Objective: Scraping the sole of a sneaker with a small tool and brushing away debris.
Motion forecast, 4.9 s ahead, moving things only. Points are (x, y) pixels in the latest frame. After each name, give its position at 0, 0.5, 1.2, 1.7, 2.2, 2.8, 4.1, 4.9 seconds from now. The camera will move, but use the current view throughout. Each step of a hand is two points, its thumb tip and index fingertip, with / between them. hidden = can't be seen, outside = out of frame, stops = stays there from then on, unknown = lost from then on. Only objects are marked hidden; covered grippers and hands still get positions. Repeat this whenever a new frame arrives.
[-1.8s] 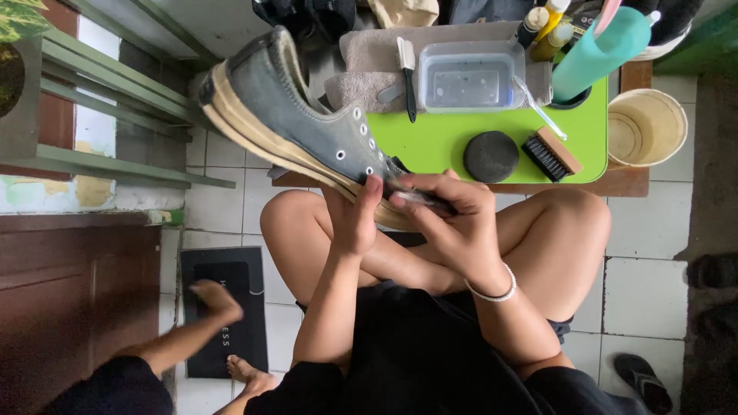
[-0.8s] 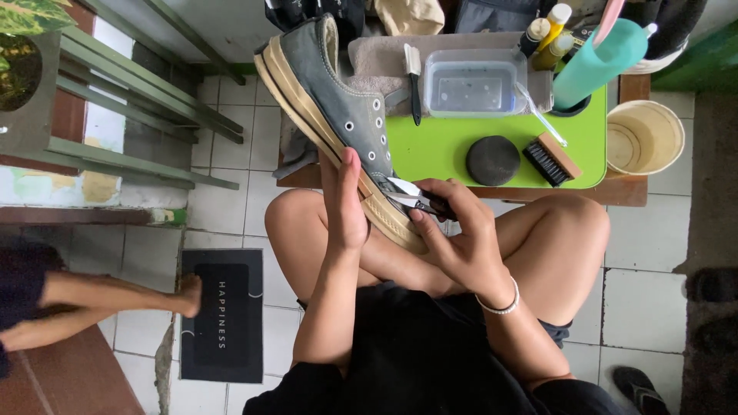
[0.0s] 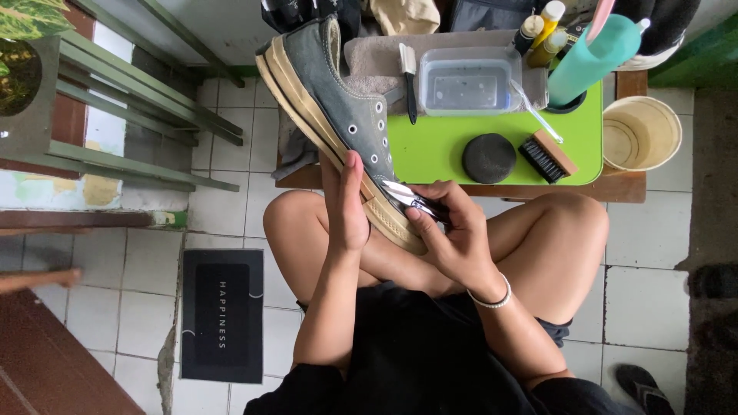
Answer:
gray canvas sneaker: (337, 133) (338, 134) (347, 142) (341, 155) (333, 153) (333, 159) (328, 184) (326, 163)
small black-handled thread snips: (415, 202) (414, 203) (453, 189) (455, 175) (438, 194) (480, 203) (429, 210) (426, 218)
left hand: (360, 147)/(326, 123) (361, 150)/(327, 127) (344, 172)/(356, 124) (303, 174)/(346, 107) (300, 176)/(341, 107) (294, 178)/(344, 112) (303, 167)/(300, 160) (299, 153)/(267, 119)
right hand: (412, 207)/(414, 191) (413, 207)/(415, 194) (425, 194)/(442, 176) (432, 180)/(433, 174) (411, 203)/(418, 186) (453, 201)/(464, 222) (376, 224)/(415, 228) (357, 255)/(416, 227)

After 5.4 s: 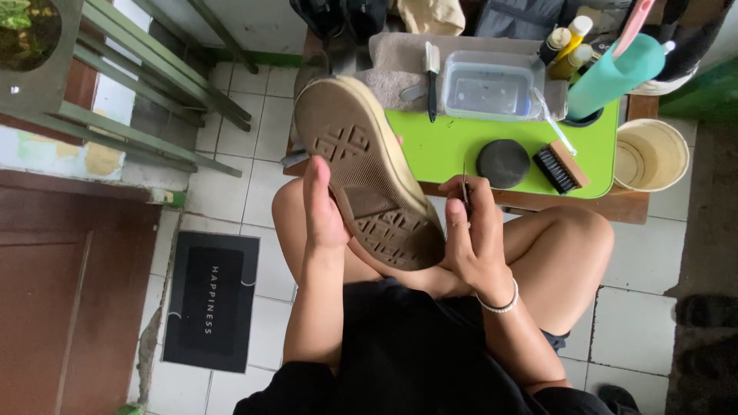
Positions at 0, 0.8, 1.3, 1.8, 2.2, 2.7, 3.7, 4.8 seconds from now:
gray canvas sneaker: (367, 173) (319, 164) (323, 145) (307, 151) (305, 153) (305, 154) (311, 153) (314, 154)
small black-handled thread snips: (466, 194) (408, 205) (455, 187) (428, 201) (425, 216) (434, 227) (440, 227) (445, 233)
left hand: (337, 149)/(341, 114) (263, 136)/(279, 124) (330, 137)/(315, 133) (346, 179)/(318, 153) (351, 189)/(306, 157) (352, 204)/(310, 156) (351, 201)/(316, 154) (355, 201)/(320, 156)
right hand: (458, 200)/(446, 190) (355, 264)/(405, 205) (442, 191)/(438, 194) (424, 215)/(431, 181) (422, 223)/(425, 196) (434, 233)/(439, 220) (439, 230)/(444, 222) (443, 237)/(447, 231)

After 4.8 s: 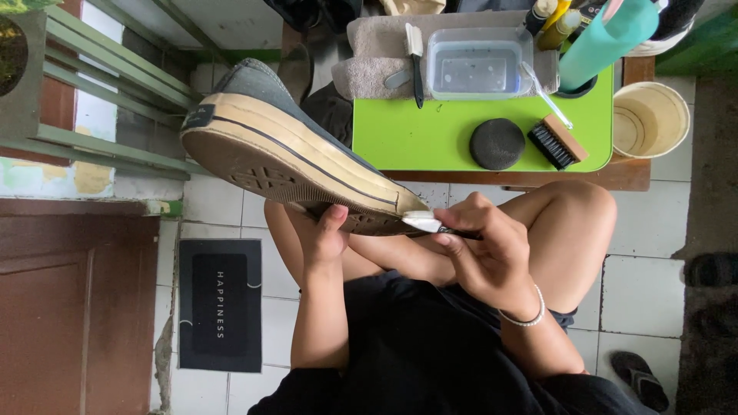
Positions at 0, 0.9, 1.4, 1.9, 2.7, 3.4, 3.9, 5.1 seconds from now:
right hand: (437, 230)/(441, 224) (428, 228)/(443, 230) (425, 225)/(435, 232) (428, 229)/(440, 234) (429, 230)/(439, 230) (427, 231)/(435, 227) (425, 232)/(433, 232) (426, 235)/(429, 213)

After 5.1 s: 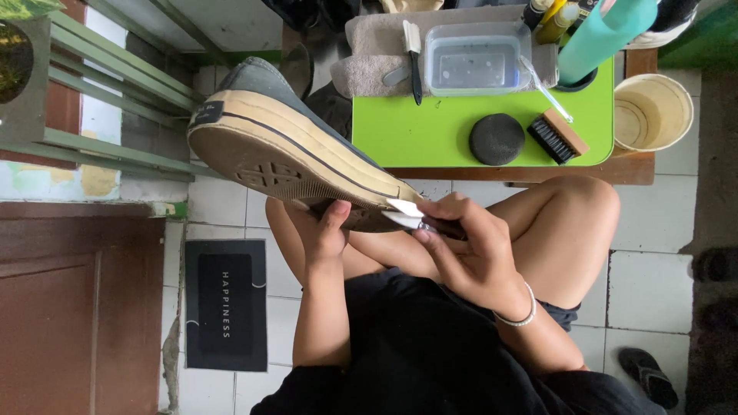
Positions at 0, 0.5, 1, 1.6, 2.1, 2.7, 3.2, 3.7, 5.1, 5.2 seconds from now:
right hand: (421, 230)/(424, 207) (417, 224)/(428, 217) (423, 222)/(438, 218) (418, 219)/(426, 215) (417, 222)/(426, 217) (415, 223)/(425, 216) (416, 224)/(422, 213) (415, 224)/(421, 207) stops

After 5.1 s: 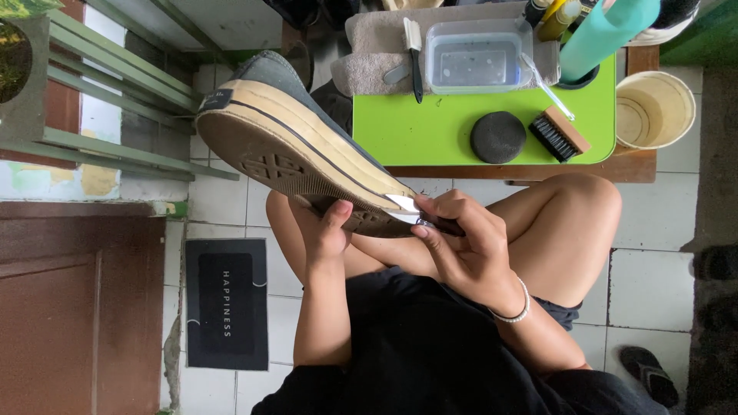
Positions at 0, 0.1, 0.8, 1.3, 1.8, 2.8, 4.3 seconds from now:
right hand: (416, 224)/(421, 208) (418, 223)/(421, 205) (419, 224)/(427, 211) (416, 224)/(418, 214) (415, 220)/(417, 211) (430, 220)/(432, 207) (421, 218)/(433, 221)

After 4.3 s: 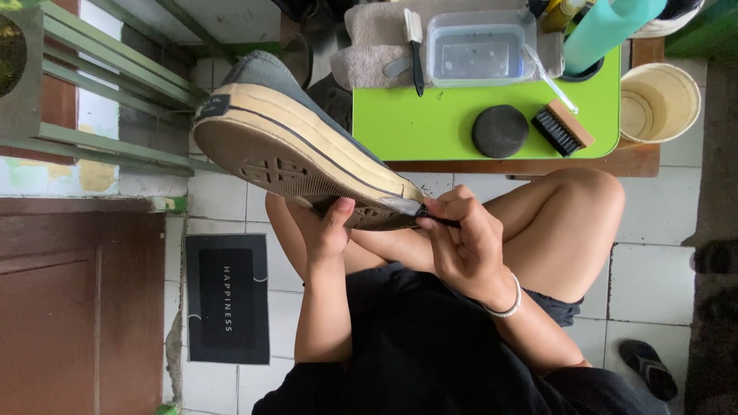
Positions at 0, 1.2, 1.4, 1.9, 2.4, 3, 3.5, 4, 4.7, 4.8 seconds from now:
small black-handled thread snips: (420, 211) (416, 212) (414, 212) (414, 211) (413, 211) (411, 210) (409, 209) (409, 209) (405, 215) (402, 214)
left hand: (353, 191)/(302, 148) (351, 191)/(310, 153) (353, 193)/(312, 151) (353, 189)/(311, 150) (355, 191)/(315, 152) (356, 191)/(315, 156) (354, 192)/(310, 153) stops
right hand: (422, 214)/(434, 218) (418, 216)/(432, 220) (416, 216)/(430, 228) (418, 218)/(432, 220) (415, 214)/(431, 223) (414, 217)/(426, 215) (412, 215)/(426, 222) (409, 214)/(423, 223) (408, 224)/(420, 223) (403, 223)/(415, 222)

